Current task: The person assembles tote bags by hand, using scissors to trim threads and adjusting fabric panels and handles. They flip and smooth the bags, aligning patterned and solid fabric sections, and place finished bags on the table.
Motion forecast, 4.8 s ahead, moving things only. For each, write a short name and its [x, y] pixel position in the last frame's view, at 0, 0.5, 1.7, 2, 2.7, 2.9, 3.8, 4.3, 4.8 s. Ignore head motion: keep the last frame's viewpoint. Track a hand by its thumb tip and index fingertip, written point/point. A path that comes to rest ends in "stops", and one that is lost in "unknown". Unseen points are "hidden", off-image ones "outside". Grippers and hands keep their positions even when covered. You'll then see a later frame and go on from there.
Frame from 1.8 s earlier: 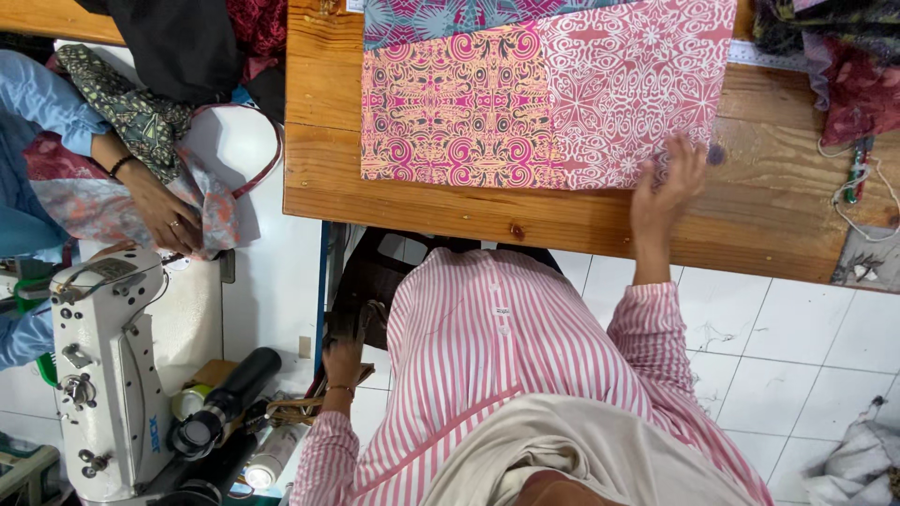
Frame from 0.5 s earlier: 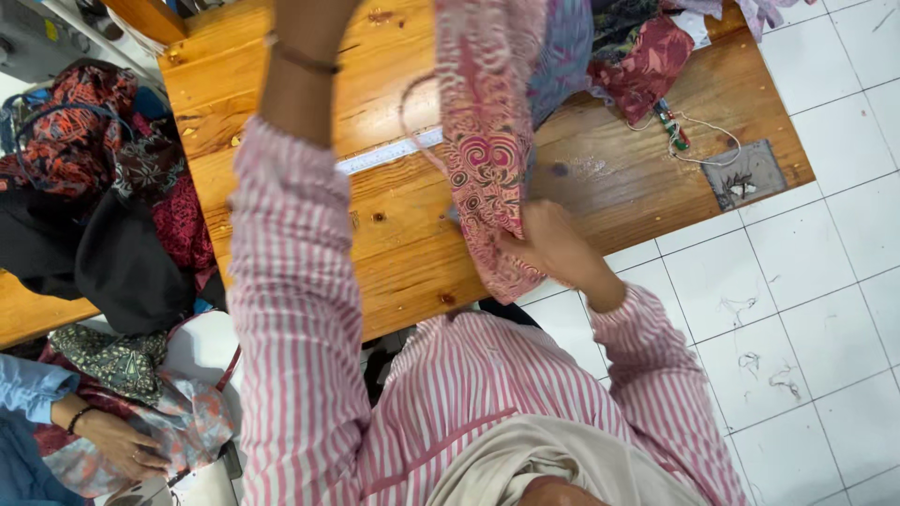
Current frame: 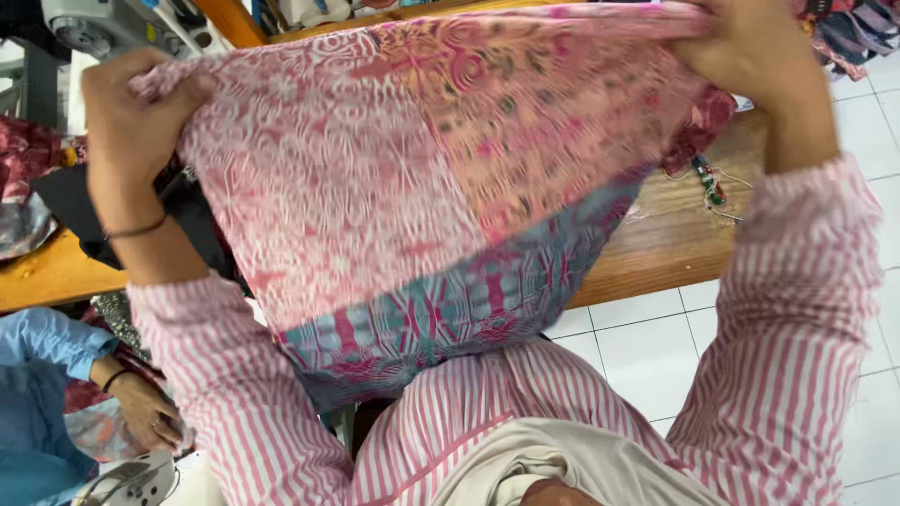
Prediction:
pink and blue patchwork tote bag: [436, 197] [408, 60] [469, 298] [474, 299] [485, 289] [479, 282] [458, 333] [471, 290] [466, 281]
left hand: [196, 96]/[171, 98] [178, 165]/[172, 157] [349, 249]/[339, 242] [309, 257]/[339, 277] [362, 187]/[355, 193] [289, 139]/[290, 130] [325, 307]/[316, 315] [330, 248]/[321, 259] [397, 302]/[378, 264]

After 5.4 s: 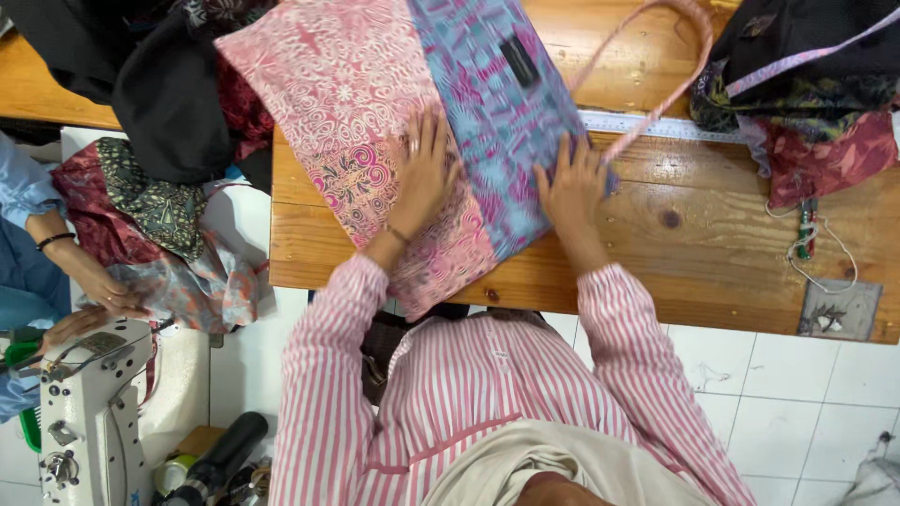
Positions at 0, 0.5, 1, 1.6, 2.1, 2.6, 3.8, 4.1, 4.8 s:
pink and blue patchwork tote bag: [422, 134] [448, 153] [448, 228] [478, 57] [527, 106] [525, 93] [495, 105] [477, 148] [523, 109]
left hand: [454, 146]/[431, 96] [327, 162]/[318, 158] [269, 200]/[266, 205] [534, 270]/[534, 249] [472, 206]/[444, 194] [257, 247]/[258, 227] [331, 79]/[314, 64] [424, 132]/[400, 108] [444, 148]/[452, 140]
right hand: [537, 168]/[568, 134] [555, 148]/[575, 142] [617, 94]/[650, 87] outside [538, 160]/[532, 138] [502, 211]/[506, 175] [435, 256]/[435, 214] [552, 181]/[556, 172] [600, 151]/[597, 155]

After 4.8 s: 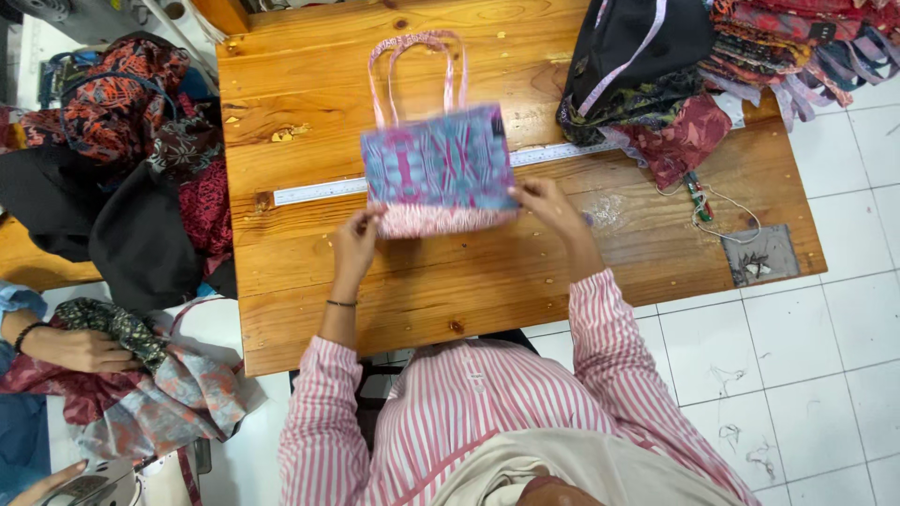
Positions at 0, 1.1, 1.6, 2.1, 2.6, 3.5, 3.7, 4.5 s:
pink and blue patchwork tote bag: [439, 171] outside outside outside hidden hidden hidden hidden
black-lined green floral patchwork tote bag: [644, 84] [644, 84] [634, 41] [465, 245] [509, 273] [522, 290] [529, 290] [551, 305]
left hand: [380, 216]/[385, 208] [395, 274]/[372, 259] [379, 225]/[363, 214] [375, 203]/[372, 196] [467, 285]/[453, 243] [381, 273]/[370, 265] [380, 304]/[366, 290] [357, 272]/[356, 266]
right hand: [507, 184]/[508, 189] outside [574, 96]/[568, 74] [488, 269]/[473, 256] [551, 166]/[554, 163] [686, 276]/[684, 277] [696, 257]/[694, 258] [762, 285]/[754, 284]

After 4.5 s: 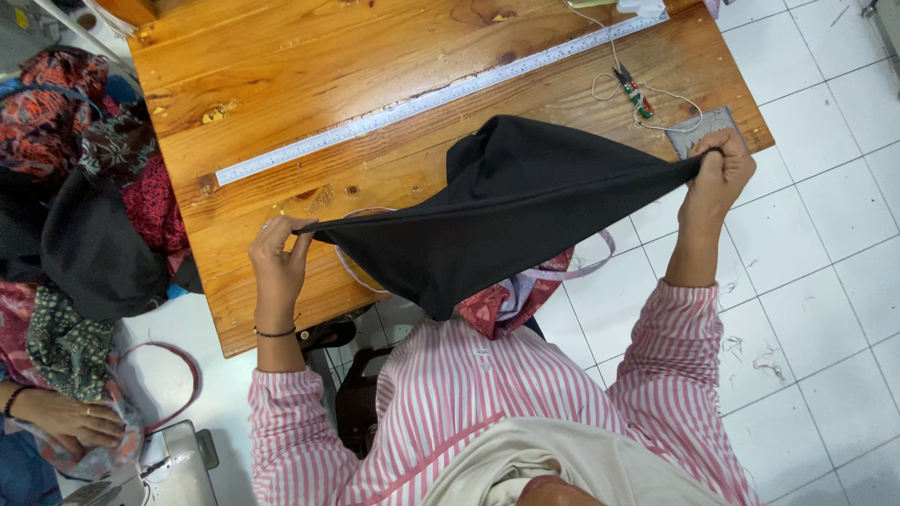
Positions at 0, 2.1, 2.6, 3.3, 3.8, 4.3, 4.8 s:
black-lined green floral patchwork tote bag: [506, 218] [468, 255] [361, 22] [431, 178] stops
left hand: [312, 229]/[309, 222] [271, 239]/[262, 227] [71, 121]/[78, 104] [385, 244]/[375, 215] [438, 251]/[433, 254] [401, 243]/[385, 230] [397, 324]/[381, 311]
right hand: [707, 158]/[699, 157] [704, 201]/[686, 189] unknown

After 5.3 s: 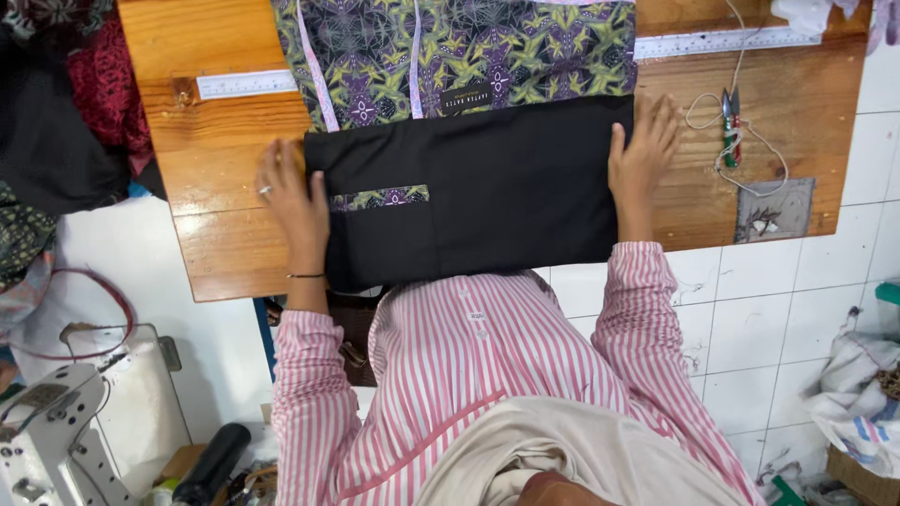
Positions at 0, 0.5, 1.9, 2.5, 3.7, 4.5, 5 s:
thread snips on a string: [731, 128] [731, 128] [733, 124] [677, 120] [459, 157] [475, 168] [504, 162]
left hand: [334, 172]/[298, 135] [318, 149]/[314, 148] [436, 128]/[427, 125] [432, 150]/[404, 95] [422, 159]/[421, 161] [421, 157]/[420, 157] [421, 150]/[419, 151]
right hand: [608, 126]/[632, 92] [624, 100]/[623, 100] [720, 135]/[738, 125] [682, 118]/[687, 112] [450, 169]/[462, 151] [455, 177]/[466, 161] [475, 177]/[478, 181]

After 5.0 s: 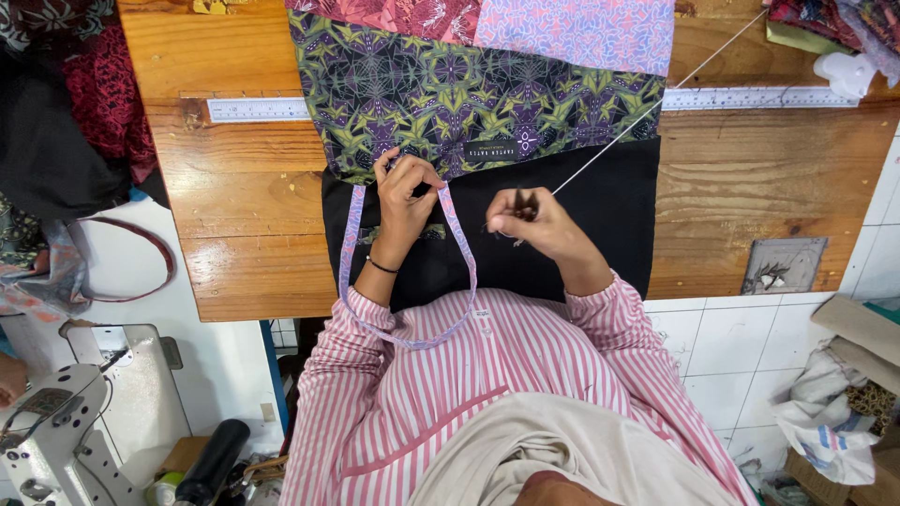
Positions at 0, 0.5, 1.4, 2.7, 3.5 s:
black-lined green floral patchwork tote bag: [485, 155] [484, 150] [500, 127] [494, 138] [496, 146]
thread snips on a string: [523, 208] [592, 190] [733, 155] [733, 155] [766, 135]
left hand: [437, 183]/[436, 187] [456, 261]/[452, 215] [318, 96]/[328, 101] [323, 152]/[316, 146] [436, 231]/[430, 236]

